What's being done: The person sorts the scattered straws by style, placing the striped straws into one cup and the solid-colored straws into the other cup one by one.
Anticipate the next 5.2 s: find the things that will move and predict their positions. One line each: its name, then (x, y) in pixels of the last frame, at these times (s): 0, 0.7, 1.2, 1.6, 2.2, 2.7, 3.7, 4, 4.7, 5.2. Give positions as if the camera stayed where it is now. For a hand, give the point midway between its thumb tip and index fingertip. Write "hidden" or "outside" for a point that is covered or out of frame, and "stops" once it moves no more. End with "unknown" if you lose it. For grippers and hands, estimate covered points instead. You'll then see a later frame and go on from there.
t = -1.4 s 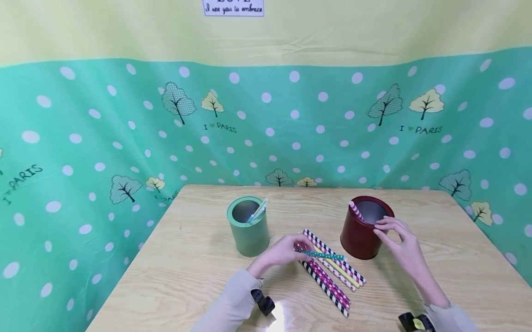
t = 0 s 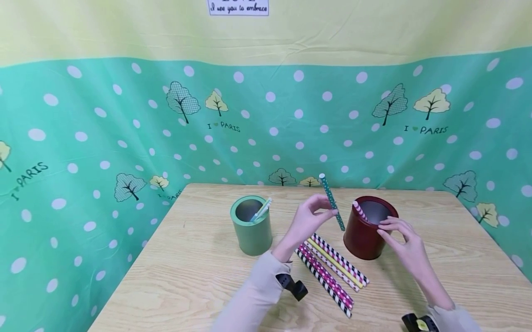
teal polka-dot straw: (332, 202) (344, 191) (349, 193) (354, 196) (362, 211) stops
left hand: (334, 208) (345, 195) (350, 195) (354, 197) (344, 199) (341, 218) (327, 250) (321, 258) (316, 270) (313, 272)

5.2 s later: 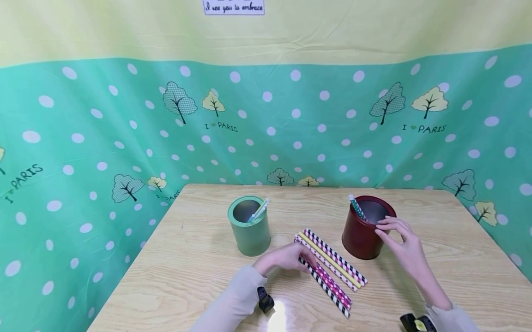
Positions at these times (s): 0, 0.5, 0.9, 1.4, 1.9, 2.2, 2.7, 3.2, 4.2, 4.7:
black-and-white striped straw: (320, 281) (319, 284) (319, 285) (320, 282) (326, 275) (327, 265) (328, 249) (324, 224) (335, 193) (342, 196)
left hand: (311, 273) (309, 276) (309, 277) (308, 277) (310, 270) (313, 263) (318, 252) (320, 232) (341, 199) (349, 198)

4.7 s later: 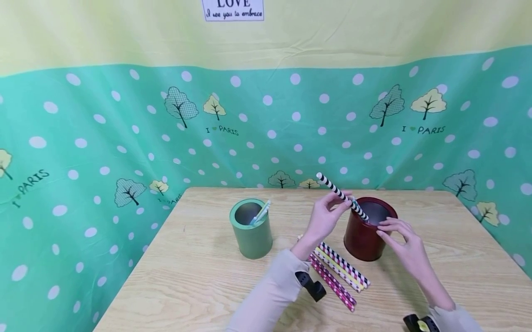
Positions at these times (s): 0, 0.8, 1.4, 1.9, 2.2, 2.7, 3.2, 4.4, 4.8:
black-and-white striped straw: (343, 197) (362, 214) stops
left hand: (350, 199) (351, 199) (336, 225) (327, 249) (323, 255) (317, 263) (315, 267) (312, 275) (311, 275)

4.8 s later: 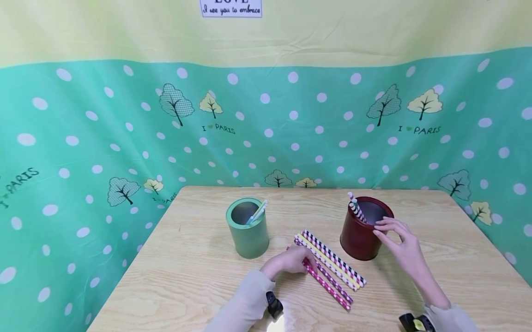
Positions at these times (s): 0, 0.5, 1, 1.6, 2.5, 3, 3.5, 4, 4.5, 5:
pink polka-dot straw: (318, 279) (323, 272) (325, 261) (321, 240) (330, 205) (340, 193) (344, 192) (347, 197) (357, 212) (363, 215)
left hand: (308, 274) (311, 269) (314, 261) (318, 246) (332, 212) (342, 198) (347, 195) (350, 198) (348, 196) (332, 213)

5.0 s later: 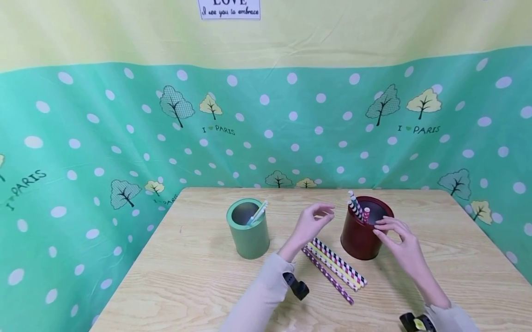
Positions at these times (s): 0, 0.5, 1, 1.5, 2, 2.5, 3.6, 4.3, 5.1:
purple polka-dot straw: (324, 272) (324, 272) (324, 272) (324, 272) (321, 272) (321, 276) (326, 268) (331, 245) (328, 215)
left hand: (332, 213) (324, 237) (318, 252) (317, 262) (315, 266) (313, 270) (314, 267) (320, 250) (329, 221)

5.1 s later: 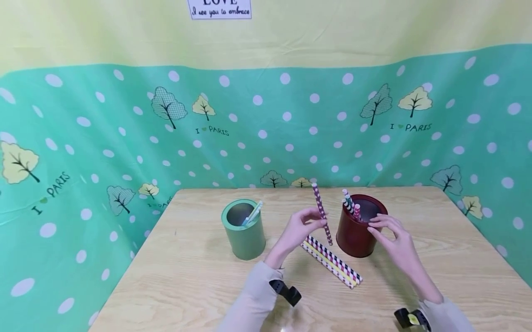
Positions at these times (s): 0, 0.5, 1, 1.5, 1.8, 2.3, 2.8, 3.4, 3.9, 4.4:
purple polka-dot straw: (322, 214) (325, 197) (333, 193) (343, 195) (345, 196) (363, 208) hidden hidden hidden hidden
left hand: (324, 220) (328, 201) (335, 194) (343, 195) (345, 197) (334, 201) (328, 215) (324, 233) (320, 247) (317, 253)

